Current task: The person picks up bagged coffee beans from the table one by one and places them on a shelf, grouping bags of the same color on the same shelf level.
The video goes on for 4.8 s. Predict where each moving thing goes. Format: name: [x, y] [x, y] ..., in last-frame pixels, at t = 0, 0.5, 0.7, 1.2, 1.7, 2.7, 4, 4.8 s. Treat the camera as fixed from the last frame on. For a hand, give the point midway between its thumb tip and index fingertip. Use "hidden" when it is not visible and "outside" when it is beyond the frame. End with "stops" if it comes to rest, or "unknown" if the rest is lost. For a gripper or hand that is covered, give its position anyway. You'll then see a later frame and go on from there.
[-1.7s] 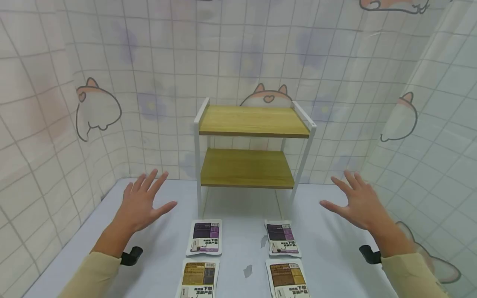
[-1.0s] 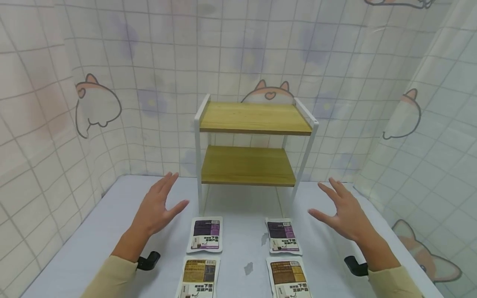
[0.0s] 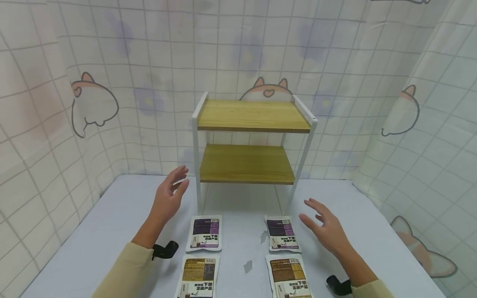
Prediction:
left hand: [189, 172] [193, 167] [195, 166] [196, 162] [200, 159] stops
right hand: [299, 205] [296, 211] [295, 214] [291, 219] [290, 225] [291, 232] [289, 235] [288, 235]

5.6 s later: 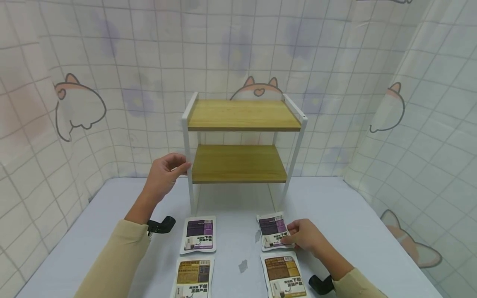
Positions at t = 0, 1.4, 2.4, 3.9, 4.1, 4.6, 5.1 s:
purple and white coffee bag: [275, 231] [275, 230] [277, 226] [274, 216] [274, 214] [273, 211] [275, 208]
right hand: [282, 232] [282, 229] [284, 227] [281, 217] [282, 215] [282, 212] [284, 209]

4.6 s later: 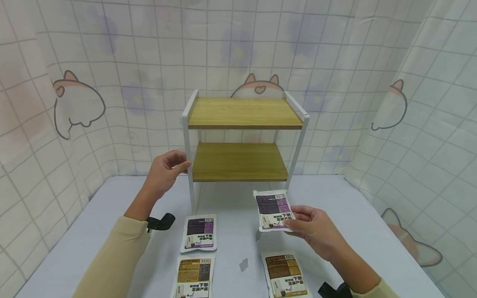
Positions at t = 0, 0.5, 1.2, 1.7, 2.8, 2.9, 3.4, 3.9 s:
purple and white coffee bag: [274, 210] [276, 207] [278, 201] [279, 198] [281, 184] [281, 183] [282, 179] [282, 174]
right hand: [283, 211] [285, 208] [287, 203] [289, 199] [290, 186] [290, 186] [291, 181] [292, 176]

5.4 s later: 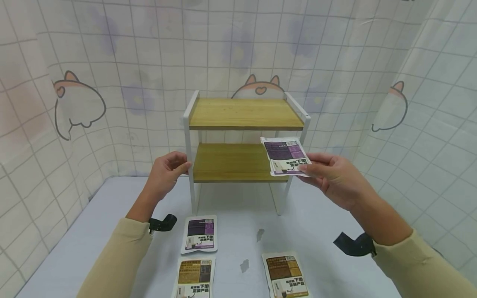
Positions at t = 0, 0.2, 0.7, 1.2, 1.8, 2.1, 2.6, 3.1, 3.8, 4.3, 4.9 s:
purple and white coffee bag: [286, 156] [287, 153] [287, 147] [287, 138] [285, 132] [283, 129] [282, 126] [281, 123] stops
right hand: [295, 159] [296, 158] [294, 151] [295, 142] [292, 136] [290, 133] [289, 129] [290, 125] [290, 123] [289, 127] [286, 126]

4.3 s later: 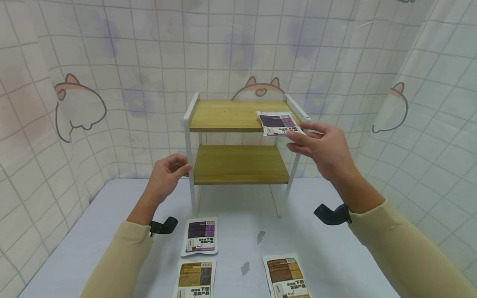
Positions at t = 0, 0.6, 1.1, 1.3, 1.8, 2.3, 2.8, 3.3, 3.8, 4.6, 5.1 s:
purple and white coffee bag: [279, 123] [279, 122] [279, 119] [279, 119] [277, 117] stops

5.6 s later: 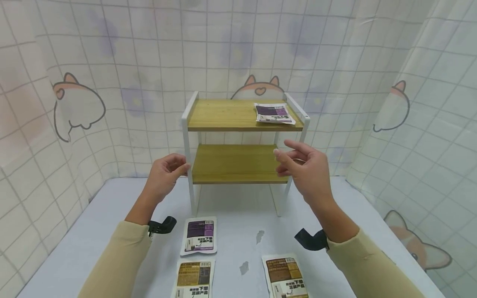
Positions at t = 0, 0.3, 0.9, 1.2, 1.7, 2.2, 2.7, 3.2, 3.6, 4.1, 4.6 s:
right hand: [277, 146] [264, 170] [239, 205] [230, 215] [222, 220] [219, 224] [218, 227] [215, 227] [214, 226] stops

